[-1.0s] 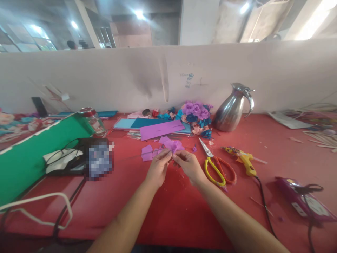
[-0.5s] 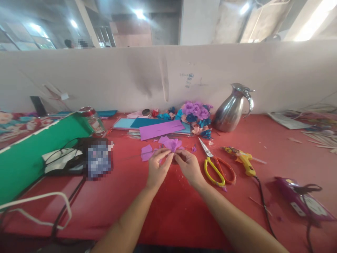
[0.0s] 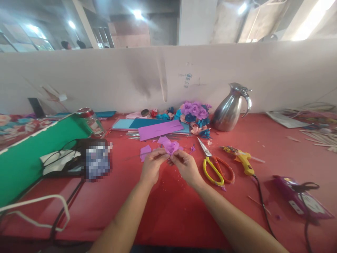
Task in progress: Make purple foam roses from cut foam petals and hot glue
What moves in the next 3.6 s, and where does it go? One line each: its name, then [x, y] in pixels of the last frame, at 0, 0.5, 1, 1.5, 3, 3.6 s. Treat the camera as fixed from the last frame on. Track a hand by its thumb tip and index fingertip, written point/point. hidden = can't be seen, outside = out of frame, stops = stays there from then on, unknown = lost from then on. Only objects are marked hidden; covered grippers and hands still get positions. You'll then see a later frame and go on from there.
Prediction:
right hand: [170, 156]/[170, 159] [172, 156]/[171, 159] [172, 157]/[171, 161] [171, 157]/[171, 160] [178, 150]/[175, 157] [177, 155]/[178, 159]

